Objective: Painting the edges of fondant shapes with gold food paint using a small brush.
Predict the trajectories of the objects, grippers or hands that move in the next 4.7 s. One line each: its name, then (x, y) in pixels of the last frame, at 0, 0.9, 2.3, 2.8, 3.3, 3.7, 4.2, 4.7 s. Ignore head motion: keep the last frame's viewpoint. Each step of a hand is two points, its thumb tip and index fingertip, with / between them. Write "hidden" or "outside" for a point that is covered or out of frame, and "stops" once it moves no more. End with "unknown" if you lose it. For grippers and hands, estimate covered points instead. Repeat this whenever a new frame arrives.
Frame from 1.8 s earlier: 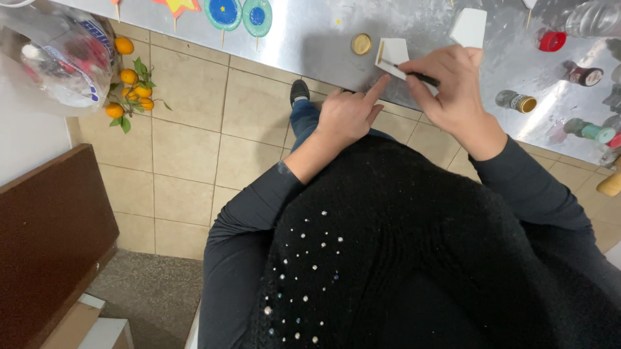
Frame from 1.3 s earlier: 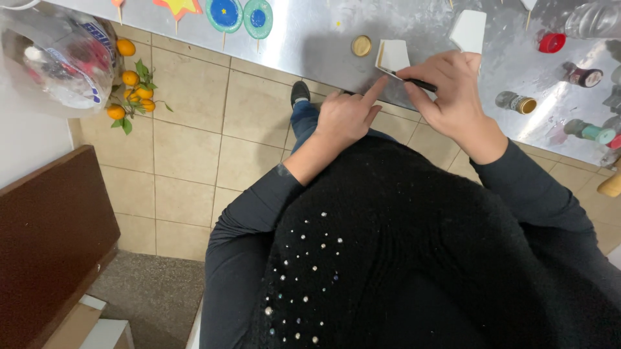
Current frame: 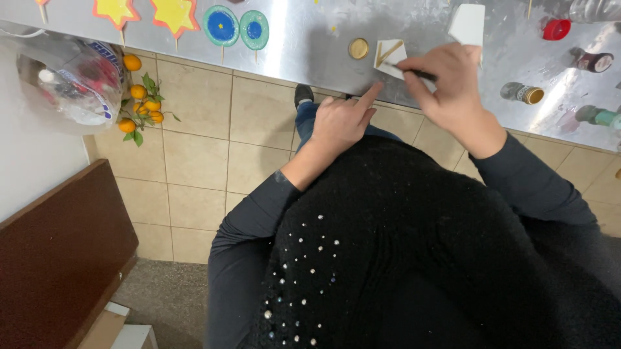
small black-handled paintbrush: (408, 70) (426, 63) (421, 67) (411, 72) (412, 66) (410, 63) (407, 66) (408, 74)
right hand: (411, 78)/(407, 72) (426, 71)/(420, 63) (423, 75)/(418, 68) (413, 80)/(409, 73) (413, 73)/(407, 68) (412, 72)/(407, 65) (412, 77)/(404, 68) (409, 82)/(403, 75)

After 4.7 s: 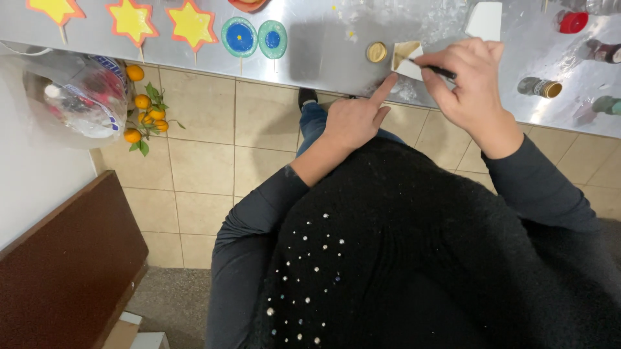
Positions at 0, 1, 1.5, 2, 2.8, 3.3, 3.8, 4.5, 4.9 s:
small black-handled paintbrush: (428, 67) (432, 48) (438, 47) (457, 47) (418, 75) (445, 50) (460, 43) (429, 51) (435, 44)
right hand: (429, 75)/(423, 68) (433, 56)/(427, 51) (440, 57)/(434, 49) (461, 56)/(450, 47) (422, 83)/(417, 77) (448, 60)/(440, 50) (462, 46)/(453, 41) (431, 58)/(423, 50) (438, 53)/(432, 42)

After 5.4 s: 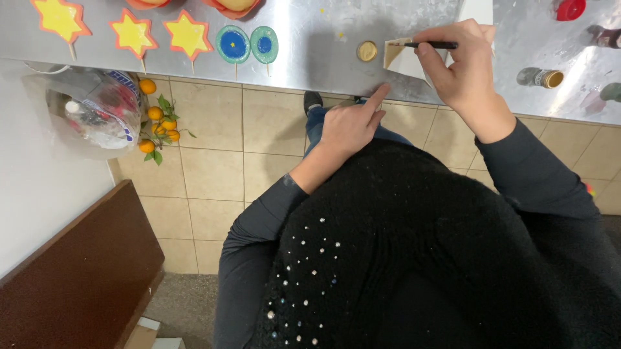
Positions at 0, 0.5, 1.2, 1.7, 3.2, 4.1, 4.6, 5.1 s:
small black-handled paintbrush: (423, 45) (449, 40) (442, 48) (437, 51) (440, 48) (433, 68) (428, 40) (438, 74)
left hand: (382, 113)/(386, 84) (383, 114)/(387, 84) (383, 114)/(387, 84) (382, 113)/(386, 83) (381, 110)/(380, 78) (378, 109)/(375, 74) stops
right hand: (425, 51)/(421, 43) (451, 43)/(444, 37) (449, 60)/(437, 50) (440, 57)/(432, 54) (450, 56)/(437, 53) (439, 75)/(429, 71) (438, 48)/(423, 45) (442, 83)/(431, 79)

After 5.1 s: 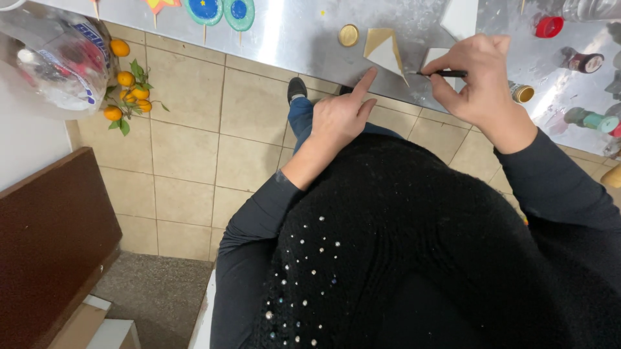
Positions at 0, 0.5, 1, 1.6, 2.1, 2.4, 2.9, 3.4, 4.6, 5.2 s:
small black-handled paintbrush: (439, 74) (436, 74) (435, 74) (421, 67) (412, 60) (413, 60) (403, 60) (404, 61) (386, 39) (409, 59)
right hand: (441, 83)/(431, 78) (439, 81)/(431, 77) (437, 81)/(429, 78) (427, 75)/(416, 71) (419, 66)/(409, 63) (420, 67)/(410, 64) (413, 68)/(401, 65) (414, 70)/(402, 67) (394, 46)/(380, 39) (416, 69)/(405, 64)

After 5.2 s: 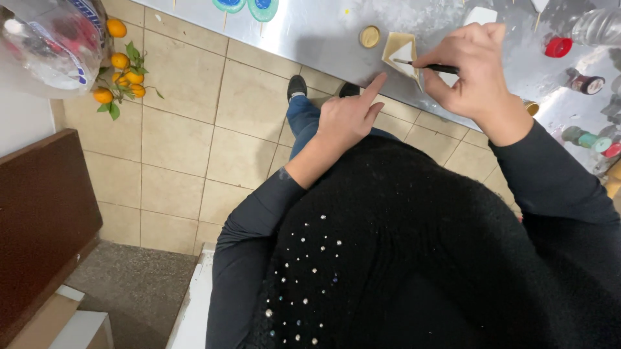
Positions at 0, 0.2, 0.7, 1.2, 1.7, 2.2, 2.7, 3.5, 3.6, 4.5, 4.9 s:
small black-handled paintbrush: (427, 65) (425, 69) (426, 68) (428, 70) (405, 40) (418, 45) (421, 63) (425, 56) (442, 47) (439, 59) (438, 62)
right hand: (433, 75)/(423, 69) (431, 78)/(422, 74) (435, 78)/(422, 73) (433, 76)/(425, 73) (415, 48)/(402, 41) (424, 52)/(413, 47) (427, 70)/(420, 64) (428, 64)/(419, 59) (446, 54)/(437, 48) (444, 67)/(434, 61) (445, 72)/(436, 64)

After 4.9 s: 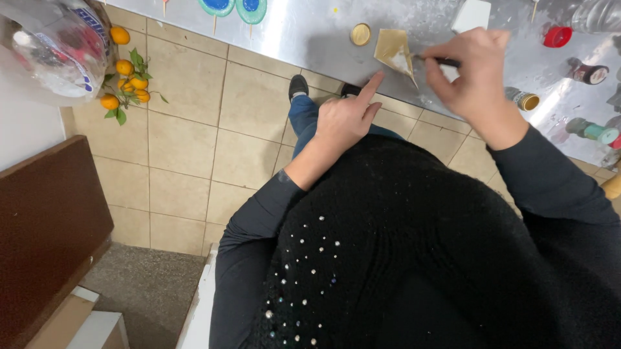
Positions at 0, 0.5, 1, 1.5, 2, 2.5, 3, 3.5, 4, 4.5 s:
small black-handled paintbrush: (434, 59) (400, 48) (395, 42) (438, 59) (439, 64) (439, 72) (433, 73) (431, 69) (424, 64) (416, 62)
right hand: (441, 68)/(431, 61) (408, 56)/(399, 47) (401, 51)/(388, 45) (449, 72)/(436, 62) (441, 72)/(434, 67) (443, 78)/(436, 76) (436, 79)/(432, 77) (434, 75)/(430, 76) (428, 72)/(418, 70) (426, 71)/(412, 69)

